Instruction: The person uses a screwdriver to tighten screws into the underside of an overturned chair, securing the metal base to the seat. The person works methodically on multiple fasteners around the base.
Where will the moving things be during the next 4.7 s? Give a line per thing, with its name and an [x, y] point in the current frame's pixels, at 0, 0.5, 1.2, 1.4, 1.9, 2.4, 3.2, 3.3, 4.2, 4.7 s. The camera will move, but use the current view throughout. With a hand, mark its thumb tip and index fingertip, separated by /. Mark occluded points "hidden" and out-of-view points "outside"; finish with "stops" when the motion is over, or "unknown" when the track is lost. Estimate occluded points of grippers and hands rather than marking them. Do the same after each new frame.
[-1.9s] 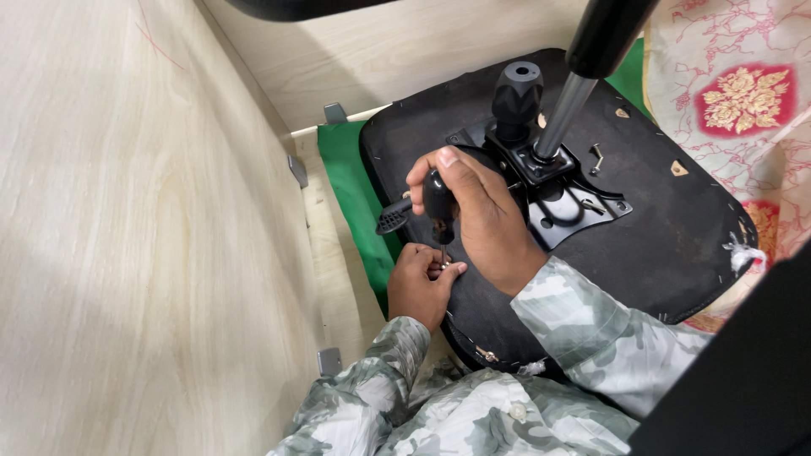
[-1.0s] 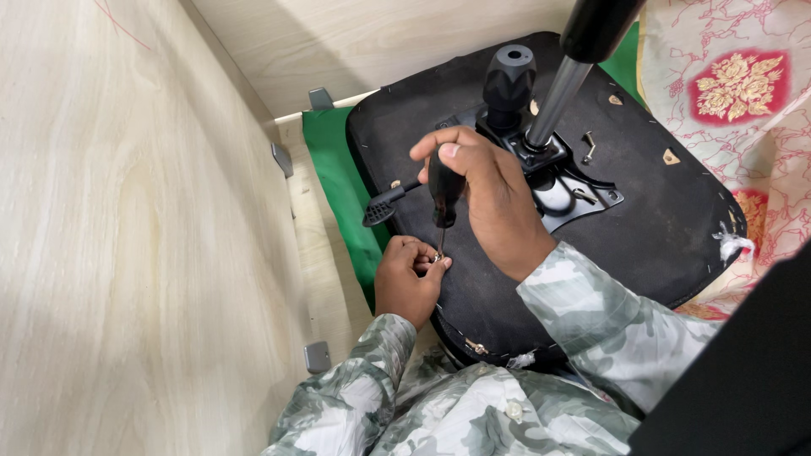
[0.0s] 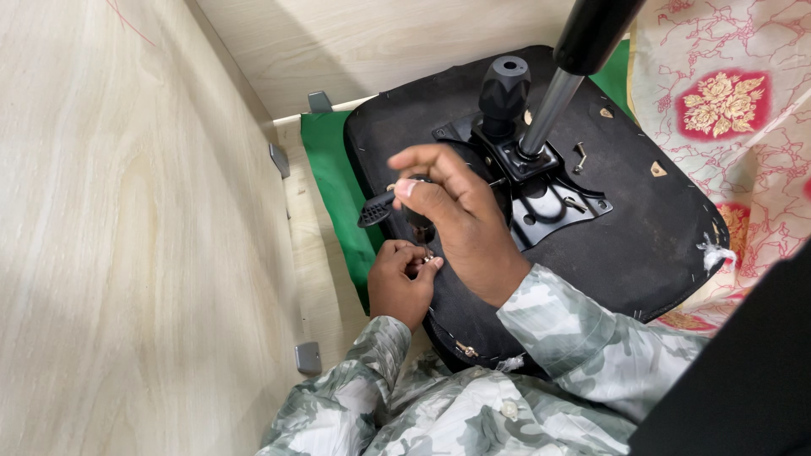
black-handled screwdriver: [422, 223] [416, 211] [427, 210] [427, 211] [427, 208] [431, 208] [426, 212] [423, 212] [425, 212] [429, 209]
right hand: [411, 187]/[396, 176] [420, 147]/[393, 173] [428, 157]/[404, 165] [431, 150]/[406, 165] [445, 142]/[412, 157] [439, 166]/[417, 171] [436, 143]/[406, 154] [428, 145]/[403, 159] [443, 162]/[407, 167] [423, 150]/[417, 153]

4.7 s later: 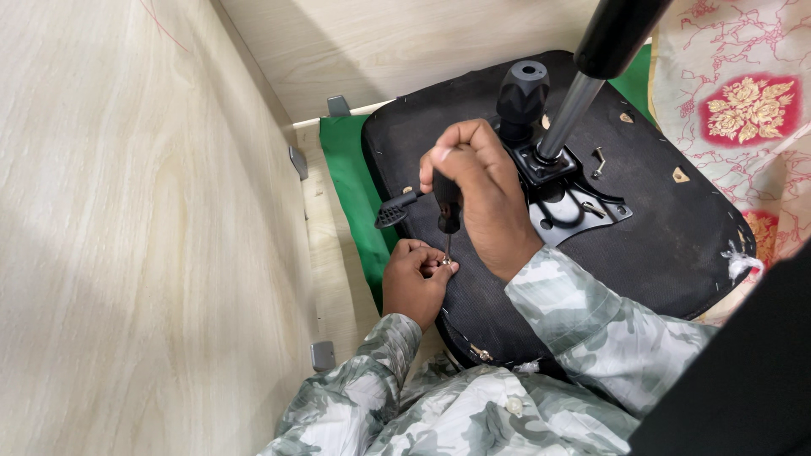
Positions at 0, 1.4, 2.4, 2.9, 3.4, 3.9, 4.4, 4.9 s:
black-handled screwdriver: [449, 209] [446, 206] [541, 230] stops
left hand: [455, 267]/[445, 261] [458, 269]/[442, 262] [457, 265]/[444, 255] [449, 259]/[446, 248] [465, 268]/[443, 238] [456, 263]/[447, 256] [455, 255]/[449, 250] [453, 262]/[456, 253]
right hand: [445, 151]/[438, 153] [468, 153]/[436, 153] [579, 202]/[584, 204] [578, 203]/[583, 204] [576, 201]/[583, 200] [579, 201]/[587, 202] stops

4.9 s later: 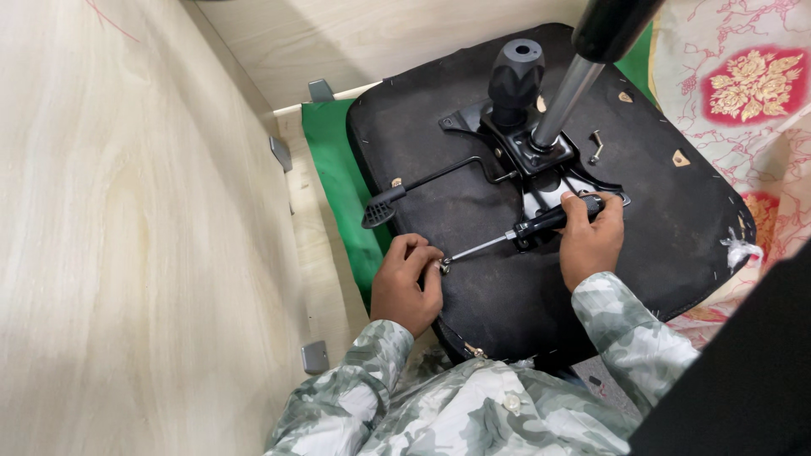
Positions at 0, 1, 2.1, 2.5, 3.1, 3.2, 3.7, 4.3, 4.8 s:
black-handled screwdriver: [530, 228] [540, 223] [394, 124] [393, 122] [397, 114] [399, 124] [399, 125] [395, 125] [391, 129]
small metal screw: [444, 265] [488, 213] [460, 200] stops
left hand: [436, 261]/[439, 253] [474, 212]/[468, 194] [395, 186]/[387, 172] [402, 173]/[398, 169] [417, 176]/[402, 173] [436, 188]/[413, 180] [398, 200]/[384, 170] [399, 202]/[394, 174] [386, 184]/[396, 176]
right hand: [570, 193]/[578, 198] [589, 188]/[597, 196] [377, 104]/[392, 60] [370, 107]/[383, 64] [373, 67]/[374, 84] [378, 70]/[382, 82] [384, 60]/[383, 72] [394, 59]/[381, 76] [402, 64]/[382, 77]

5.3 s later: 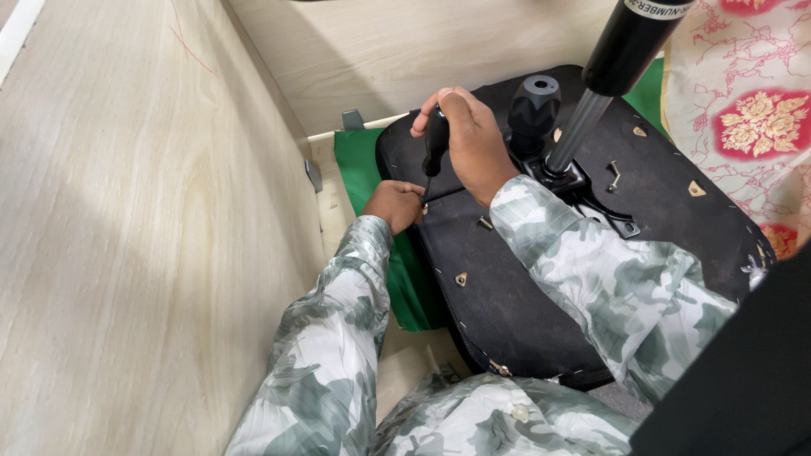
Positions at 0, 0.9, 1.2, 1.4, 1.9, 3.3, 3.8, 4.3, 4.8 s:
right hand: [447, 93]/[423, 115] [420, 110]/[425, 115] [416, 104]/[410, 117] [412, 109]/[397, 122] [435, 101]/[427, 115] [432, 98]/[409, 123] [424, 103]/[403, 127] [429, 93]/[411, 129] [434, 99]/[420, 113]

